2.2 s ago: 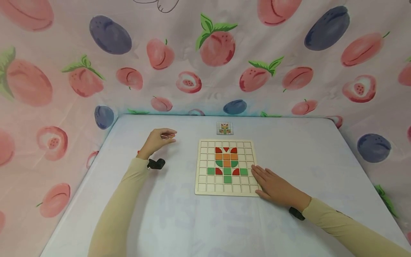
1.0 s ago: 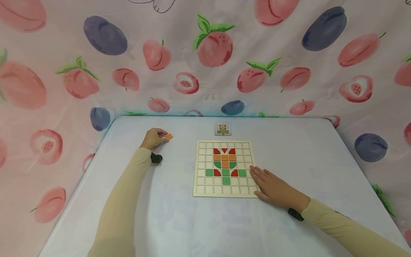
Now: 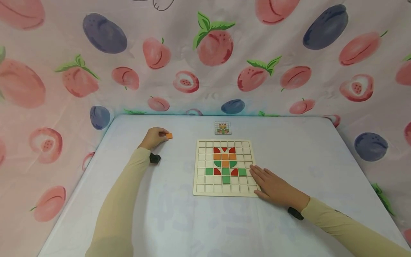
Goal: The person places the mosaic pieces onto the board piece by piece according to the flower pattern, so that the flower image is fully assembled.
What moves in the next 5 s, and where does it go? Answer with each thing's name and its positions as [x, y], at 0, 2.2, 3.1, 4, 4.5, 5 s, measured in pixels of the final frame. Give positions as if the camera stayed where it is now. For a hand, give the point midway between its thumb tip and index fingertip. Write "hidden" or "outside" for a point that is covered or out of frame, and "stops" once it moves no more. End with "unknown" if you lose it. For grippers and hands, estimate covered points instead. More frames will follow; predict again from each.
orange square tile: [169, 136] [214, 175] [218, 179] stops
left hand: [170, 136] [215, 176] [218, 180] [207, 163] [177, 144] [155, 142]

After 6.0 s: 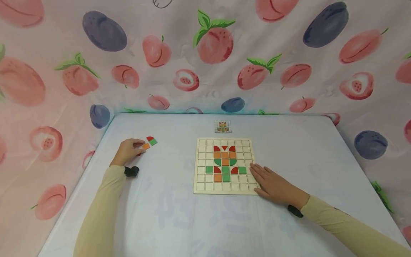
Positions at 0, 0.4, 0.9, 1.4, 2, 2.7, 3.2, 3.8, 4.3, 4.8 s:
orange square tile: [146, 146] [146, 146] [146, 146] [149, 145] [172, 148] [203, 158] [223, 170] [233, 175] [235, 177] [235, 178]
left hand: [147, 147] [147, 147] [147, 147] [150, 146] [173, 149] [204, 159] [224, 171] [234, 175] [236, 178] [236, 179]

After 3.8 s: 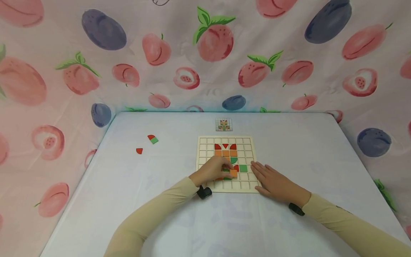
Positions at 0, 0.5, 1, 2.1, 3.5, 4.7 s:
left hand: [234, 174] [237, 176] [237, 178] [213, 161] [141, 152] [141, 151]

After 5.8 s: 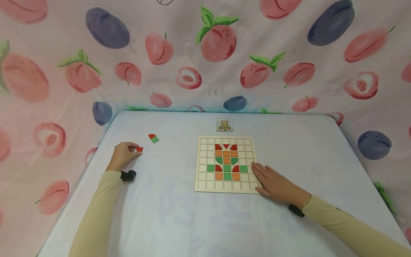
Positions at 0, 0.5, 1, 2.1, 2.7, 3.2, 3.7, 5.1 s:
red quarter-circle tile: [140, 149] [152, 147] [178, 153] [209, 174] stops
left hand: [142, 150] [154, 148] [180, 154] [210, 175] [211, 177] [210, 176] [210, 175] [160, 133]

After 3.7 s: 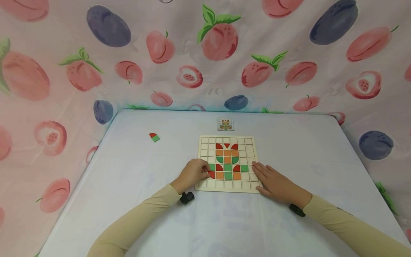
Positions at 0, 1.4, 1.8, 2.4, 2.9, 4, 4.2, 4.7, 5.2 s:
left hand: [211, 175] [161, 132] [153, 133] [154, 137] [154, 138] [153, 139] [151, 139] [148, 139] [156, 140]

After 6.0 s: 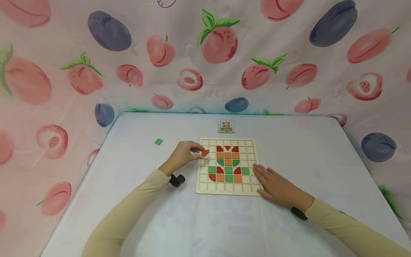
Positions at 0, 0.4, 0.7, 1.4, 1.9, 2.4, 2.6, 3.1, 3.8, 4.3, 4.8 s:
red quarter-circle tile: [205, 153] [228, 162] [238, 171] [246, 178] stops
left hand: [205, 154] [227, 165] [239, 172] [246, 179] [246, 179] [244, 178] [239, 172] [204, 147] [162, 136] [160, 141] [160, 142]

